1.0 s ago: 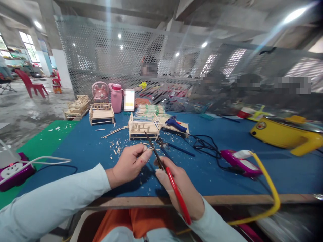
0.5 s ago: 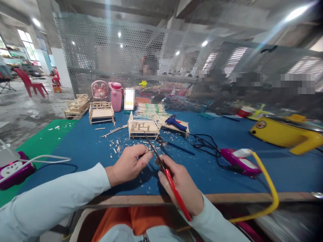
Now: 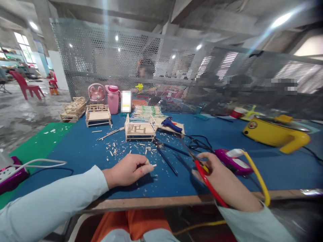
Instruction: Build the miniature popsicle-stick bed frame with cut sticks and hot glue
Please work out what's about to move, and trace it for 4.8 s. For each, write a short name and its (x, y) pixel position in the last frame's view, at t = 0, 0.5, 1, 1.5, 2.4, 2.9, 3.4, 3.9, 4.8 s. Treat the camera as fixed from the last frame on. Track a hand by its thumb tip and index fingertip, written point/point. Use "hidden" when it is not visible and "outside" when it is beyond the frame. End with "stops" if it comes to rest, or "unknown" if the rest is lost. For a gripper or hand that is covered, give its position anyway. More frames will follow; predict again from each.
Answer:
large scissors with red and yellow handles: (203, 169) (196, 154) (209, 154) (209, 154) (209, 154) (195, 155) (184, 159) (164, 165) (168, 172)
small cut wooden stick: (153, 165) (147, 153) (145, 139) (152, 123) (149, 136) (143, 143) (145, 145) (146, 143) (148, 149)
left hand: (152, 166)/(143, 173) (147, 153)/(138, 163) (145, 136)/(139, 148) (135, 117)/(141, 105) (151, 135)/(149, 139) (148, 142)/(144, 147) (149, 144)/(146, 150) (149, 143)/(146, 150) (154, 150)/(147, 157)
right hand: (191, 167)/(195, 157) (188, 151)/(183, 147) (148, 140)/(148, 140) (151, 126)/(151, 130) (151, 137)/(149, 141) (192, 156)/(189, 148) unknown

